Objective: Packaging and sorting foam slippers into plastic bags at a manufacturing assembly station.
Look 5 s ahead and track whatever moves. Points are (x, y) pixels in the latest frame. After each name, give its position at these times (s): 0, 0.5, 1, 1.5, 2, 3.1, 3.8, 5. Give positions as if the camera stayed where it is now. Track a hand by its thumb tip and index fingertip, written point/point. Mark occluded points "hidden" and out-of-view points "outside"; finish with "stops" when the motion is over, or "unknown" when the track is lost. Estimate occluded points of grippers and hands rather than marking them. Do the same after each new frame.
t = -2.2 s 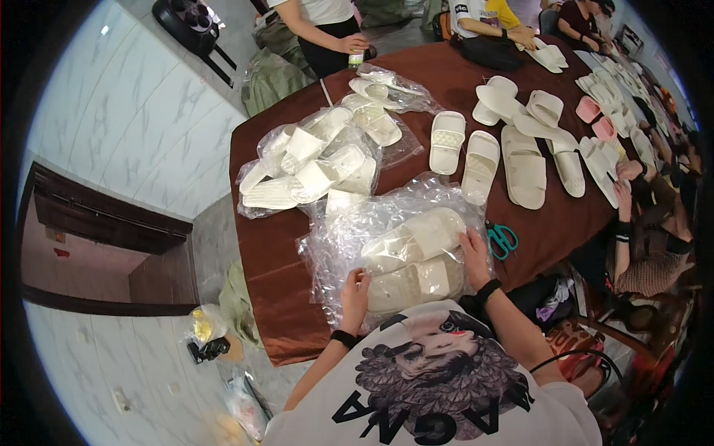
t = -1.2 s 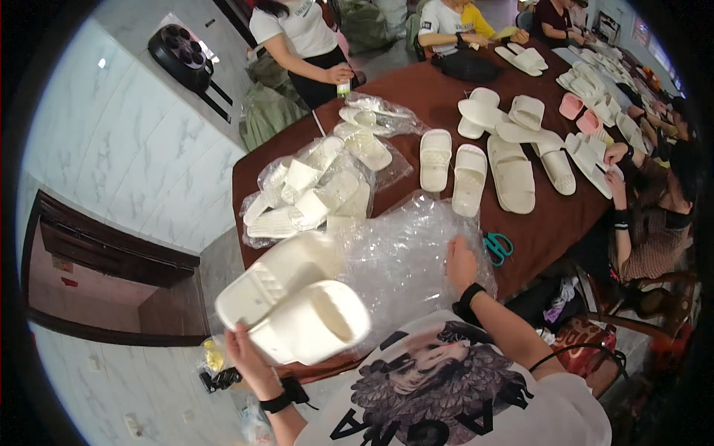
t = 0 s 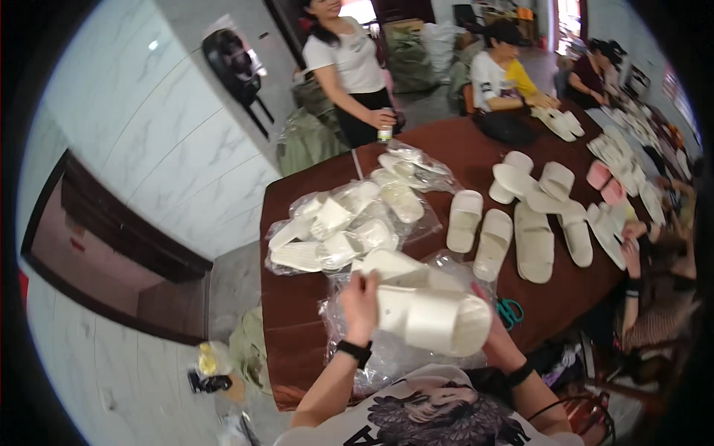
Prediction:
pair of white foam slippers: (424, 303) (443, 269) (522, 194) (547, 170) stops
bagged pair of white slippers: (359, 242) (359, 242) (367, 243) (360, 241) (353, 283) (414, 326) (413, 326) (362, 315)
left hand: (372, 277)/(366, 286) (392, 233)/(384, 240) (359, 241)/(345, 231) (334, 249)/(319, 238) (344, 267)/(354, 260) (373, 346)/(380, 342) (385, 344)/(383, 335) (331, 333)/(329, 324)
right hand: (468, 318)/(467, 291) (490, 269)/(479, 254) (546, 213)/(542, 209) (488, 253)/(482, 250) (435, 245)/(413, 253) (458, 319)/(451, 301) (456, 321)/(447, 300) (456, 301)/(450, 287)

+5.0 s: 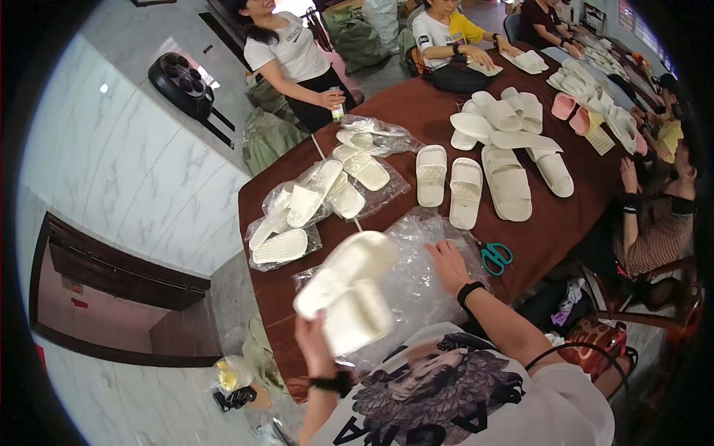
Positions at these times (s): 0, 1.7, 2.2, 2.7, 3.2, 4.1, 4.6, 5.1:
bagged pair of white slippers: (348, 292) (398, 303) stops
pair of white textured slippers: (374, 135) (374, 203) (390, 278) (393, 290) (393, 294) (317, 288) (372, 273) (352, 267)
clear plastic bag: (382, 136) (367, 210) (381, 288) (386, 295) (387, 291) (403, 275) (415, 284) (415, 284)
left hand: (319, 316)/(315, 308) (336, 206)/(333, 196) (317, 323)/(313, 318) (336, 335)/(340, 323) (364, 320)/(345, 301) (291, 333)/(293, 324) (356, 309)/(341, 302) (333, 294)/(320, 282)
right hand: (438, 258)/(428, 245) (486, 233)/(480, 225) (431, 261)/(426, 250) (442, 254)/(435, 251) (437, 261)/(429, 257) (426, 249)/(423, 232) (490, 277)/(487, 264) (494, 264)/(494, 251)

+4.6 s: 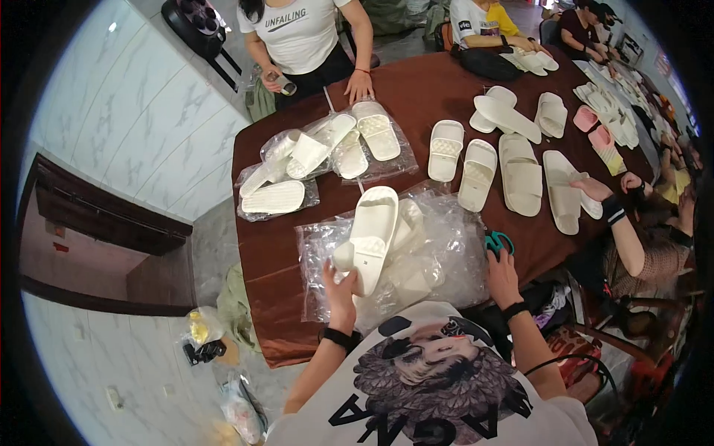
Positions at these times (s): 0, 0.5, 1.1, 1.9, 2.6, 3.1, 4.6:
pair of white textured slippers: (374, 236) (354, 226) (360, 221) (358, 217) (356, 227) (356, 227) (402, 204)
teal scissors: (496, 241) (499, 231) (493, 229) (380, 234) (459, 207) (498, 243) (500, 243)
left hand: (352, 271)/(337, 261) (330, 252)/(319, 237) (341, 229)/(339, 225) (343, 228)/(339, 227) (228, 284)/(228, 283) (293, 260)/(288, 254) (382, 199)/(350, 188)
right hand: (492, 265)/(491, 251) (496, 253)/(500, 240) (499, 241)/(500, 217) (391, 230)/(386, 220) (467, 215)/(456, 191) (500, 224)/(503, 218) (417, 227)/(427, 216)

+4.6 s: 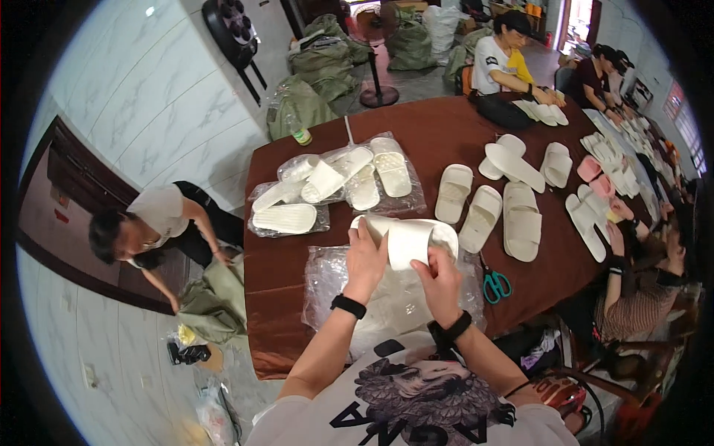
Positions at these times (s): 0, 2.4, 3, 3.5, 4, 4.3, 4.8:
bagged pair of white slippers: (396, 303) (451, 254) (524, 229) stops
pair of white textured slippers: (407, 241) (549, 172) stops
green woven sack: (218, 301) (255, 231) (279, 218) (378, 209) (401, 206) (349, 201) (316, 204)
left hand: (388, 234)/(359, 220) (314, 346)/(316, 340) (331, 329)/(330, 321) (330, 279)/(328, 276) (309, 279)/(283, 268) (319, 220)/(313, 202) (293, 281)/(275, 250)
right hand: (418, 263)/(428, 255) (447, 280)/(441, 271) (417, 312)/(414, 291) (442, 310)/(439, 290) (414, 271)/(414, 251) (430, 277)/(425, 260) (376, 323)/(368, 316)

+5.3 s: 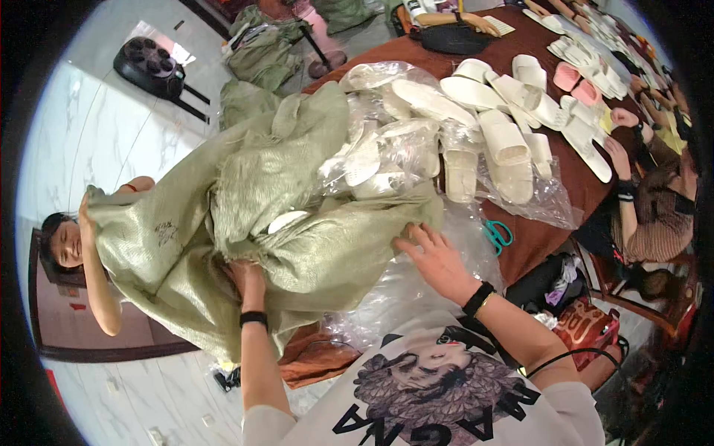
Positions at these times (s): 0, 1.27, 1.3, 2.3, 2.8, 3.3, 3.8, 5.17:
green woven sack: (240, 229) (212, 179) (210, 183) (228, 211) (191, 144) (187, 145) (232, 129) (121, 267)
bagged pair of cream slippers: hidden (394, 171) (394, 171) (394, 171) (475, 184) (366, 329) stops
left hand: (256, 265)/(247, 258) (315, 222)/(318, 203) (306, 219)/(308, 203) (388, 311)/(384, 283) (376, 256)/(363, 238) (343, 289)/(342, 281) (159, 174)/(164, 160) (284, 303)/(288, 296)
right hand: (421, 260)/(405, 239) (358, 260)/(341, 238) (368, 267)/(348, 245) (442, 207)/(441, 186) (497, 152)/(507, 140) (377, 251)/(383, 217) outside (449, 274)/(430, 251)

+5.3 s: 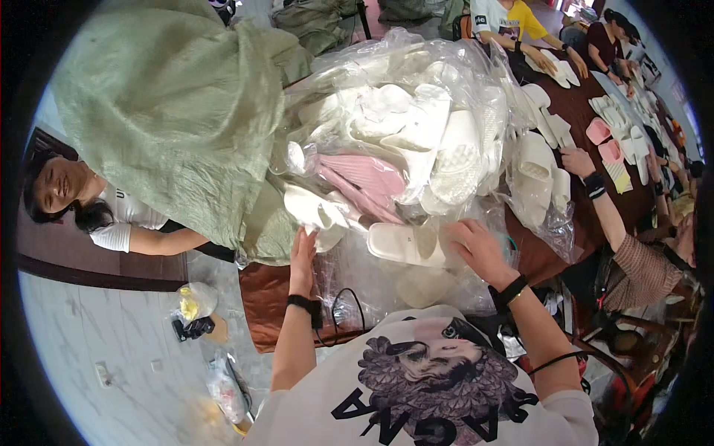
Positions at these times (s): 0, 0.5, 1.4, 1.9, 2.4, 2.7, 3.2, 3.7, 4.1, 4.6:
bagged pair of cream slippers: (424, 284) (424, 284) (424, 284) (424, 284) (424, 284) (424, 284) (424, 284) (424, 284) (430, 254) (377, 264)
single white foam slipper: (413, 243) (402, 207) (407, 235) (382, 240) (391, 241) (401, 242) (296, 117) (322, 126) stops
left hand: (303, 235)/(300, 227) (327, 204)/(308, 188) (400, 262)/(401, 253) (373, 258)/(381, 251) (380, 261)/(389, 253) (371, 268)/(384, 255) (266, 146)/(279, 127) (302, 166)/(299, 157) (375, 267)/(367, 257) (308, 194)/(314, 192)
right hand: (458, 257)/(449, 225) (422, 197)/(418, 166) (467, 255)/(462, 246) (455, 234)/(453, 219) (469, 215)/(462, 208) (487, 212)/(482, 208) (471, 233)/(471, 229) (474, 261)/(473, 247) (493, 246)/(495, 244) (467, 309)/(458, 306)

